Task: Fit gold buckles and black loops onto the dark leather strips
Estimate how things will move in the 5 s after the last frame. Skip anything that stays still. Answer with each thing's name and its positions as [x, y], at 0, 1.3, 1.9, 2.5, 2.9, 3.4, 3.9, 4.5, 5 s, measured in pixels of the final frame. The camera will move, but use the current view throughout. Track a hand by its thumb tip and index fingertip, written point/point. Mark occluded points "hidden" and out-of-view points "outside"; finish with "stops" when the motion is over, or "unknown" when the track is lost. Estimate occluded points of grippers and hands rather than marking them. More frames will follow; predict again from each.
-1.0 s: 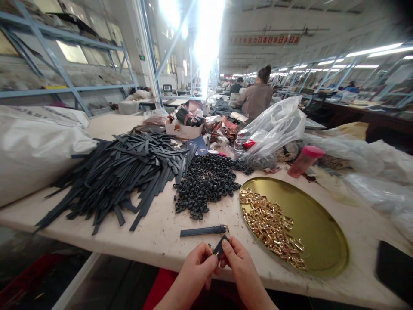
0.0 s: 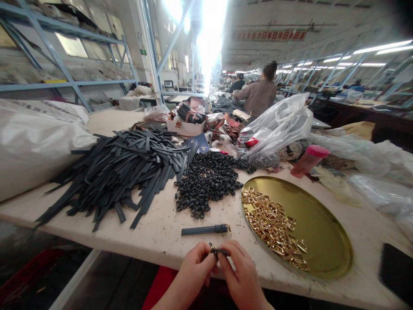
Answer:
dark leather strip: [216, 253] [212, 223] [211, 227] [213, 237] [213, 239] [209, 247] [209, 263] [218, 264] [222, 281]
gold buckle: [212, 250] hidden hidden hidden hidden [215, 246] [220, 253] [231, 254] [239, 270]
small black loop: hidden [232, 190] [221, 221] [218, 234] [217, 237] hidden hidden hidden hidden
left hand: [218, 253]/[213, 262] [214, 222]/[211, 230] [212, 228]/[213, 236] [215, 240]/[215, 249] [217, 242]/[218, 251] [212, 248]/[209, 241] [217, 261]/[212, 261] [219, 268]/[219, 263] [221, 285]/[223, 271]
right hand: [219, 253]/[218, 256] [233, 192]/[232, 194] [224, 221]/[221, 222] [223, 230]/[221, 228] [220, 236]/[218, 234] [228, 237]/[217, 242] [220, 259]/[221, 263] [221, 258]/[221, 261] [227, 277]/[226, 281]

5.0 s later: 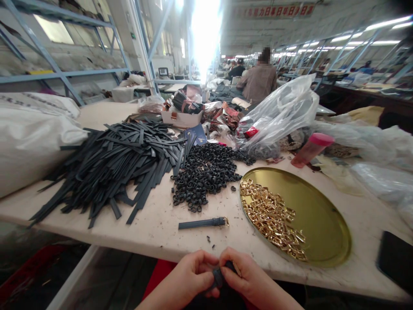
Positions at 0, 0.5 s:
dark leather strip: [217, 276] [221, 291]
gold buckle: [234, 264] [244, 284]
left hand: [215, 279]/[219, 265] [223, 292]/[224, 281]
right hand: [222, 271]/[221, 275] [228, 285]/[226, 290]

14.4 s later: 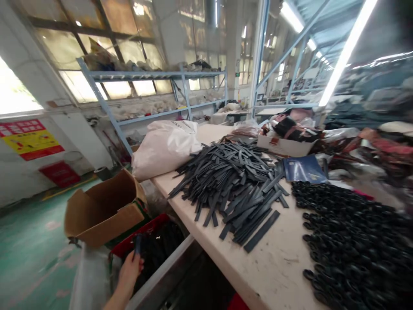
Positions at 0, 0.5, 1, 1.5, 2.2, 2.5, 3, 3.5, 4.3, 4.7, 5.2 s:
dark leather strip: hidden [242, 219] [297, 243] outside outside outside outside outside outside outside outside
small black loop: hidden hidden hidden [346, 303] outside outside hidden hidden hidden hidden hidden
left hand: [141, 249]/[143, 251] [239, 208]/[239, 206] [286, 243]/[288, 240] outside outside outside unknown

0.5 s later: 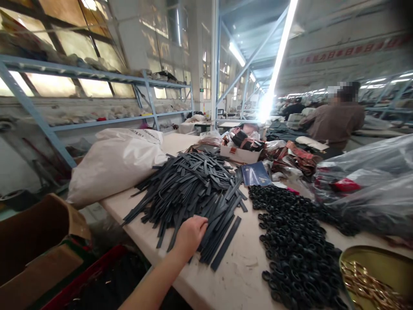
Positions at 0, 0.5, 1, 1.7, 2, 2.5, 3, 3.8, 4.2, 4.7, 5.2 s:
dark leather strip: [208, 237] [256, 252] outside outside outside outside outside outside outside outside outside
small black loop: hidden hidden [295, 300] outside outside hidden hidden hidden hidden hidden hidden
left hand: [204, 225]/[205, 223] [247, 255]/[248, 250] outside outside outside unknown

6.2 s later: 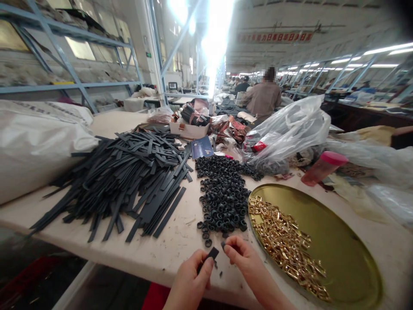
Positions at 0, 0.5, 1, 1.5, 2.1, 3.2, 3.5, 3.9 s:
dark leather strip: [208, 258] [218, 282] [221, 283] [214, 287] [224, 297] [230, 280] [223, 274] [212, 264]
dark leather strip: [170, 211] [170, 211] [170, 211] [170, 211] [170, 211] [170, 211] [177, 211] [193, 253]
gold buckle: hidden hidden [216, 293] [218, 277] [242, 284] hidden hidden hidden
small black loop: [223, 245] [226, 274] [220, 287] hidden hidden hidden hidden hidden
left hand: [212, 261]/[212, 274] [221, 285]/[224, 272] [225, 300]/[231, 283] [220, 284]/[214, 259] outside/[237, 287] [189, 225]/[190, 225] [174, 216]/[173, 217] [193, 245]/[192, 248]
right hand: [224, 247]/[225, 253] [227, 278]/[226, 276] [231, 275]/[228, 296] [221, 289]/[218, 283] [231, 284]/[230, 285] [240, 264]/[243, 251] unknown

